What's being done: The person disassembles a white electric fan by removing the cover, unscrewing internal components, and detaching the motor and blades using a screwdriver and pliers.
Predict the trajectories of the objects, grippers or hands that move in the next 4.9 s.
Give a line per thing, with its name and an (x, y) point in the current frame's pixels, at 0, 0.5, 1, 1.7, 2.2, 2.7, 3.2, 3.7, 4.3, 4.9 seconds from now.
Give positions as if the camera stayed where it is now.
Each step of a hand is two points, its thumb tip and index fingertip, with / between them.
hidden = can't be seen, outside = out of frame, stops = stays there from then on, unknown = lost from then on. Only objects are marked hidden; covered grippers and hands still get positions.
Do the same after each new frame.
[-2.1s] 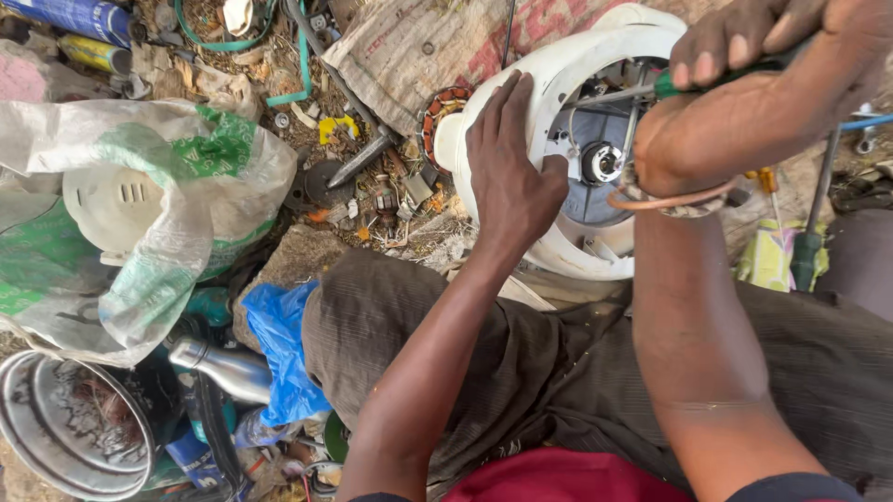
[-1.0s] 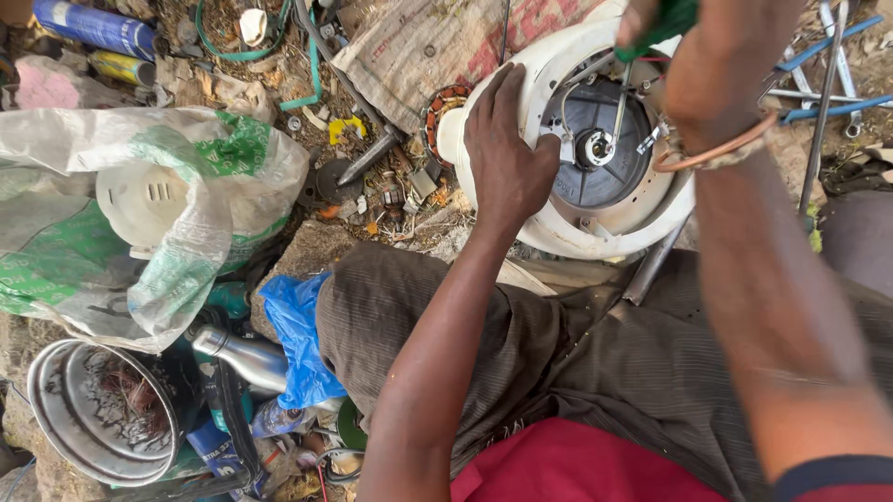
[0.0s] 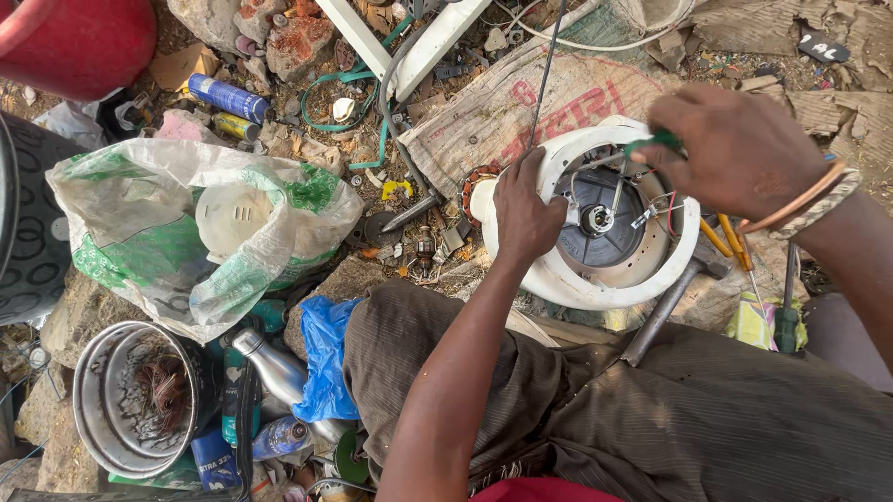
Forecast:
green-handled screwdriver: (635, 148) (644, 146) (632, 146) (576, 180) (564, 180) (622, 179) (546, 163) (744, 284) (679, 347) (675, 346)
left hand: (556, 202)/(537, 150) (553, 202)/(538, 150) (551, 203)/(533, 149) (551, 202)/(536, 150) (555, 204)/(533, 151) (560, 201)/(541, 146) (578, 194)/(551, 147) (569, 203)/(551, 148) (549, 234)/(535, 172) (550, 230)/(534, 173)
right hand: (638, 159)/(636, 136) (598, 149)/(624, 129) (603, 159)/(630, 118) (563, 188)/(570, 180) (567, 190)/(570, 181) (598, 158)/(600, 164) (505, 178)/(518, 173) (719, 277)/(762, 261) (689, 354)/(744, 360) (681, 358)/(739, 359)

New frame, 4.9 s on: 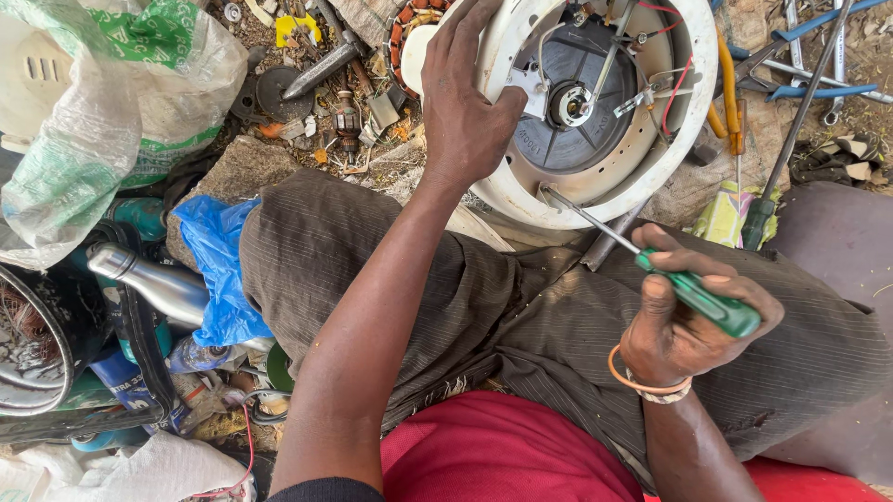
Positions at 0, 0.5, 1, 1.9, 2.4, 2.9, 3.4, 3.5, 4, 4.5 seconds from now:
green-handled screwdriver: (649, 261) (625, 278) (661, 250) (656, 235) (651, 251) (639, 247) (637, 255) (621, 269) (634, 258) (638, 259)
left hand: (510, 97)/(492, 2) (512, 91)/outside (522, 93)/outside (525, 110)/(518, 7) (575, 121)/(622, 73) (561, 128)/(606, 91) (561, 140)/(614, 108) (560, 138)/(612, 110) stops
right hand: (654, 277)/(721, 280) (667, 352)/(683, 271) (676, 289)/(673, 244) (680, 281)/(710, 251) (679, 298)/(723, 254) (663, 307)/(660, 261) (669, 322)/(688, 257) (662, 331)/(700, 264) (651, 325)/(648, 271) (654, 322)/(689, 264)

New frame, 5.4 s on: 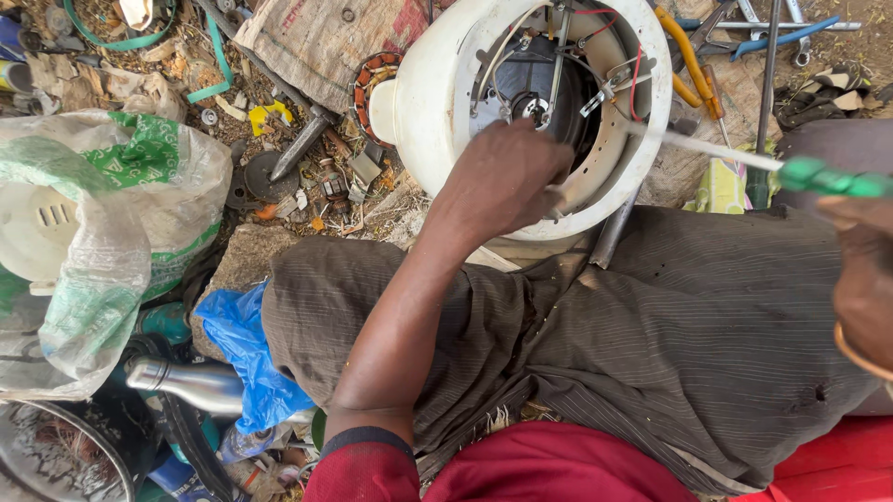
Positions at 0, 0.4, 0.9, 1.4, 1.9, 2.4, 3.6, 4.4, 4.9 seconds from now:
white round appliance housing: (530, 107) (517, 98) (506, 92) (511, 91) (510, 94) (513, 95) (534, 98) (528, 96) (523, 93)
green-handled screwdriver: (788, 170) (767, 125) (847, 122) (831, 118) (823, 119) (814, 115) (747, 164) (698, 148) (698, 148)
left hand: (554, 193)/(546, 182) (531, 168)/(529, 166) (498, 179)/(502, 157) (510, 185)/(507, 152) (500, 185)/(501, 163) (507, 185)/(505, 161) (464, 71)/(440, 4) (460, 60)/(438, 2) (471, 34)/(439, 5)
right hand: (786, 246)/(791, 214) (768, 170)/(770, 160) (795, 156)/(802, 146) (791, 151)/(795, 145) (785, 148)/(791, 142) (786, 145)/(790, 140) (759, 159)/(757, 156) unknown

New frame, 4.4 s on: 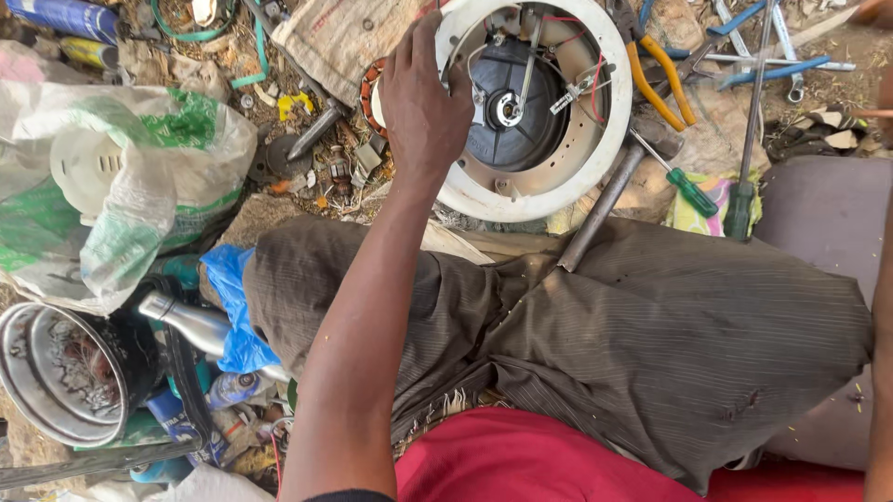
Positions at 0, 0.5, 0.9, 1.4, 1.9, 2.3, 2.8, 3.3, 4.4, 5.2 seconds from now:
thin orange-handled screwdriver: hidden hidden hidden (532, 105) (661, 117) (666, 130) (670, 138) stops
blue-handled metal snips: (719, 56) (719, 56) (719, 56) (719, 56) (719, 56) (719, 56) (719, 56) (719, 56) (719, 56) (854, 64)
left hand: (454, 66)/(436, 15) (463, 44)/(439, 17) (461, 50)/(448, 22) (460, 42)/(453, 19) (469, 42)/(450, 12) (496, 55)/(476, 40) (450, 95)/(453, 68) (470, 105)/(460, 78) (462, 86)/(451, 80) (460, 70)/(452, 63)

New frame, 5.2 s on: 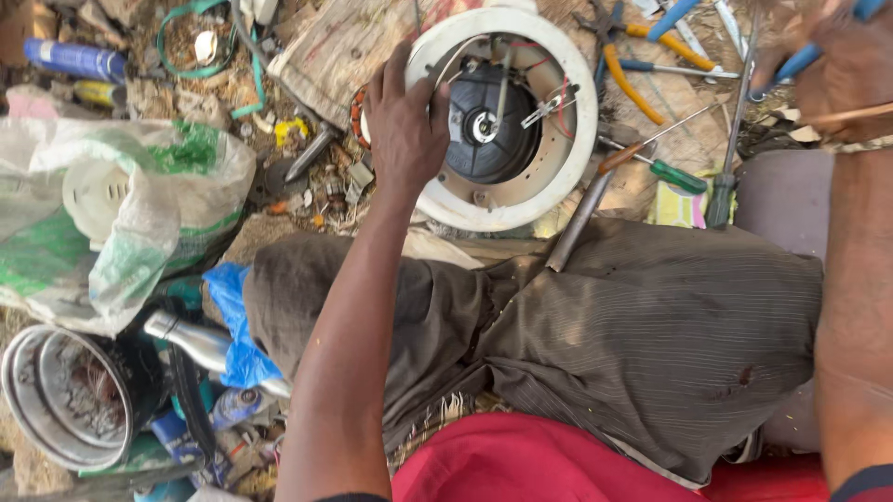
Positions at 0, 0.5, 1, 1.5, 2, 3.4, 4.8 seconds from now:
blue-handled metal snips: (795, 59) (634, 79) (543, 121) (537, 119) (531, 120) (661, 61) (634, 92)
left hand: (442, 89)/(434, 83) (421, 71)/(417, 58) (416, 68)/(417, 65) (416, 68)/(423, 64) (414, 70)/(420, 57) (475, 95)/(448, 69) (462, 74)/(447, 71)
right hand: outside (623, 113)/(629, 33) (592, 150)/(568, 86) (579, 149)/(554, 84) (588, 153)/(557, 83) (680, 120)/(686, 35) (701, 118)/(674, 54)

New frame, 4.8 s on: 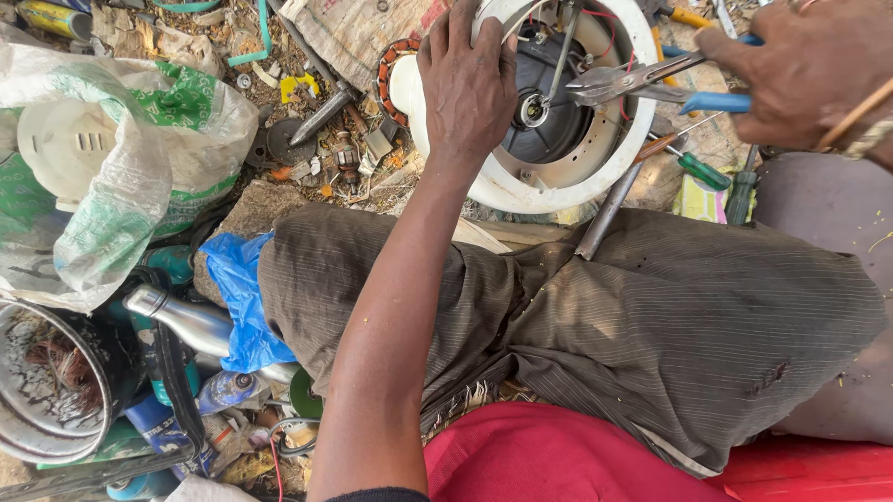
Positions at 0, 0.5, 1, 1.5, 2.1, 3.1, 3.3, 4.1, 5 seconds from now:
white round appliance housing: (533, 93) (531, 93) (530, 93) (530, 92) (532, 87) (528, 95) (526, 100) (525, 101) (518, 129)
blue-handled metal snips: (677, 81) (657, 81) (657, 93) (670, 30) (728, 28) (773, 101) (758, 108) stops
left hand: (511, 42)/(495, 38) (514, 42)/(500, 39) (514, 45)/(505, 35) (520, 45)/(516, 15) (519, 48)/(520, 13) (472, 72)/(491, 11) (474, 82)/(486, 28) (464, 83)/(429, 24) (426, 133)/(392, 77)
right hand: (737, 115)/(718, 46) (718, 112)/(708, 48) (720, 121)/(728, 64) (730, 24)/outside (775, 46)/(799, 1) (693, 127)/(770, 67) (656, 74)/(701, 21) (552, 117)/(581, 44) (582, 77)/(594, 37)

